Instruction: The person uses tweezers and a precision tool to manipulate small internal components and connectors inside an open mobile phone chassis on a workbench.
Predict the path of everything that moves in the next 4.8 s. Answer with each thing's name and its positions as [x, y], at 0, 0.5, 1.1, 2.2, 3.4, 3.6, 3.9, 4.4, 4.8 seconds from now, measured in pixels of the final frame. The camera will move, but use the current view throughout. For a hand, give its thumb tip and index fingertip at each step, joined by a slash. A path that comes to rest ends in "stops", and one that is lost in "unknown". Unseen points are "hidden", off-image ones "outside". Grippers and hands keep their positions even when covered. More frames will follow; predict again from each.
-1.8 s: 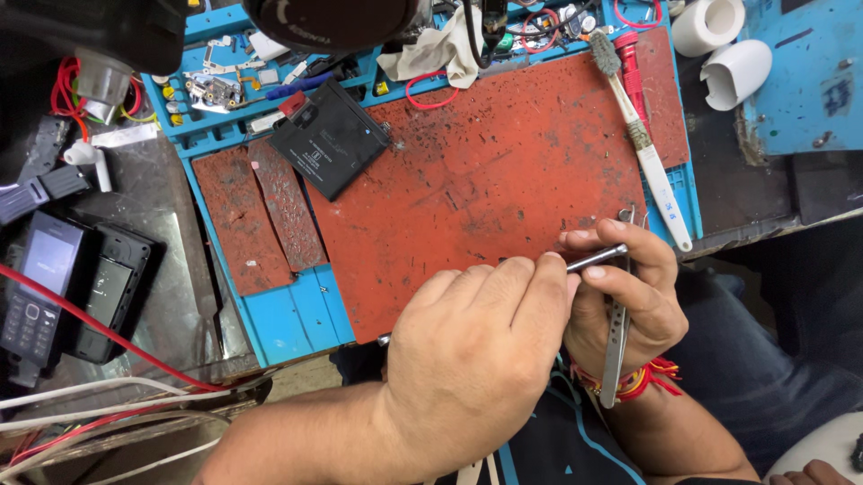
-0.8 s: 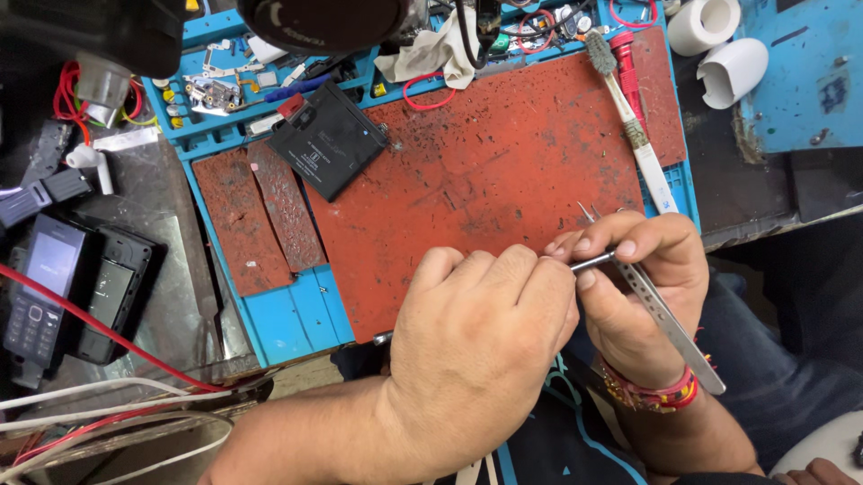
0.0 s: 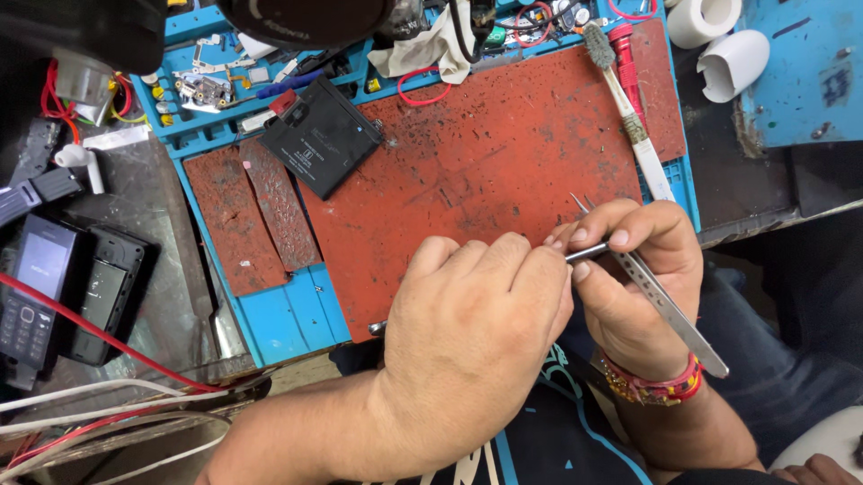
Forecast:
open smartphone chassis: [578, 256] [581, 255] [583, 253] [580, 252] [590, 249] [588, 248] [552, 257] [537, 252] [547, 256]
metal tweezers: [650, 287] [653, 287] [654, 286] [652, 285] [658, 284] [658, 284] [637, 291] [615, 267] [616, 271]
left hand: [565, 280]/[540, 291] [570, 285]/[547, 288] [578, 289]/[555, 276] [560, 287]/[542, 286] [565, 283]/[558, 274] [549, 291]/[549, 279] [542, 248]/[522, 253] [525, 239]/[523, 209] [535, 246]/[529, 225]
right hand: [576, 270]/[619, 254] [579, 269]/[621, 253] [581, 267]/[617, 250] [578, 265]/[617, 251] [587, 262]/[622, 249] [586, 259]/[621, 245] [579, 244]/[603, 228] [571, 240]/[556, 224] [567, 241]/[551, 237]

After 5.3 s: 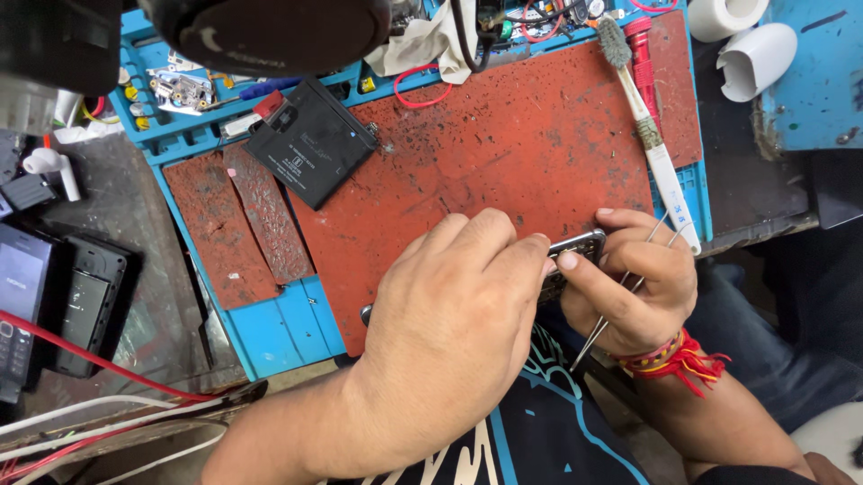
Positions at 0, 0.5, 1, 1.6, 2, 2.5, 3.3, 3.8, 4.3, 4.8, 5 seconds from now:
open smartphone chassis: [556, 267] [560, 262] [562, 261] [563, 259] [570, 250] [569, 247] [561, 265] [531, 280] [510, 276] stops
metal tweezers: [624, 291] [625, 291] [624, 290] [621, 290] [622, 293] [616, 294] [645, 303] [640, 276] [620, 268] [617, 265] [655, 282]
left hand: [542, 281]/[540, 248] [538, 293]/[545, 247] [544, 295]/[547, 247] [539, 292]/[544, 256] [540, 303]/[545, 268] [537, 300]/[539, 279] [547, 264]/[529, 255] [511, 270]/[541, 212] [469, 273]/[497, 235] [464, 281]/[489, 239] [468, 285]/[489, 237]
right hand: [575, 253]/[561, 258] [573, 255]/[567, 262] [576, 254]/[567, 261] [573, 248]/[566, 255] [572, 248]/[569, 254] [574, 249]/[565, 251] [594, 256]/[605, 243] [578, 238]/[597, 210] [567, 225]/[577, 212] [569, 223]/[577, 210] [605, 229]/[629, 222]

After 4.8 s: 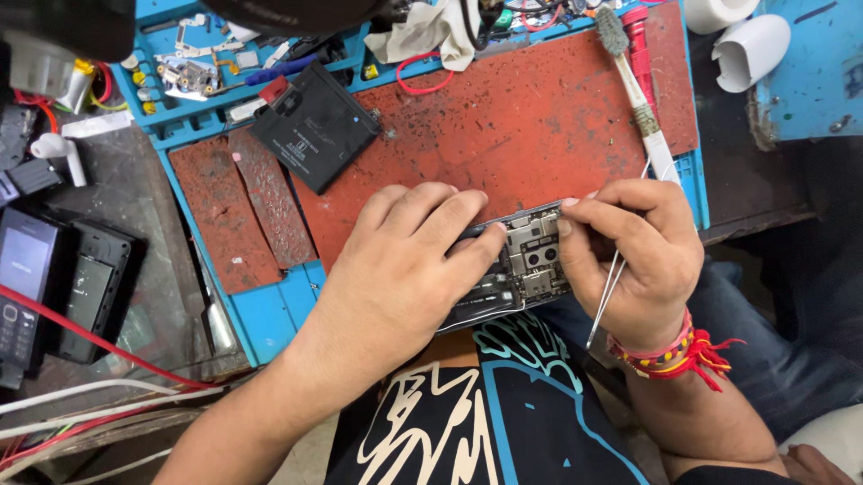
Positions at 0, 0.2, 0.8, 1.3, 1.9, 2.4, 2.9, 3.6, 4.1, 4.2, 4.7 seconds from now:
metal tweezers: [619, 259] [657, 275] [612, 289] [604, 289] [599, 290] [597, 292] [603, 294] [571, 276] [583, 277] [612, 285] [745, 367]
right hand: [571, 217]/[578, 203] [607, 222]/[632, 214] [550, 264]/[585, 266] [544, 267]/[579, 268] [541, 268]/[576, 269] [539, 269]/[574, 273] [545, 267]/[582, 273] [537, 265]/[510, 232] [548, 258]/[521, 228] [575, 257]/[554, 231] [776, 421]/[746, 333]

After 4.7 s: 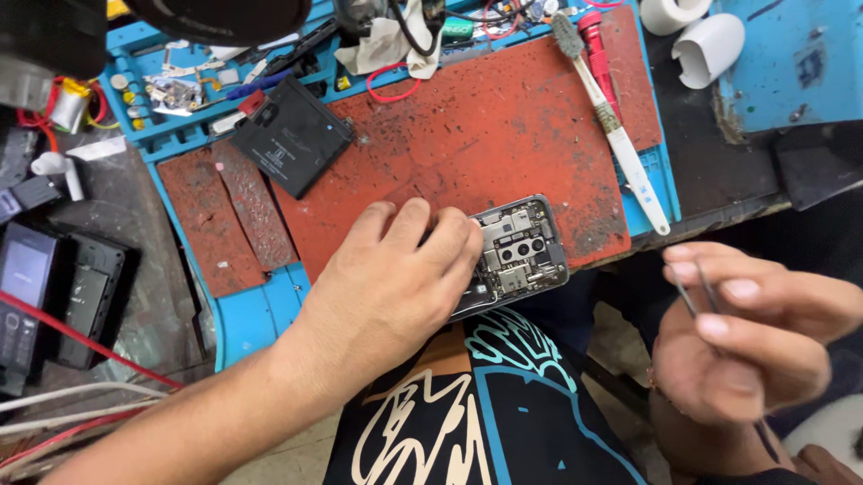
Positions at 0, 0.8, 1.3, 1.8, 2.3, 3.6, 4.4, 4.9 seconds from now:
metal tweezers: [724, 353] [641, 284] [581, 283] stops
right hand: [754, 406]/[726, 320] [589, 260]/[620, 256] [527, 264]/[548, 259] [517, 262]/[542, 260] stops

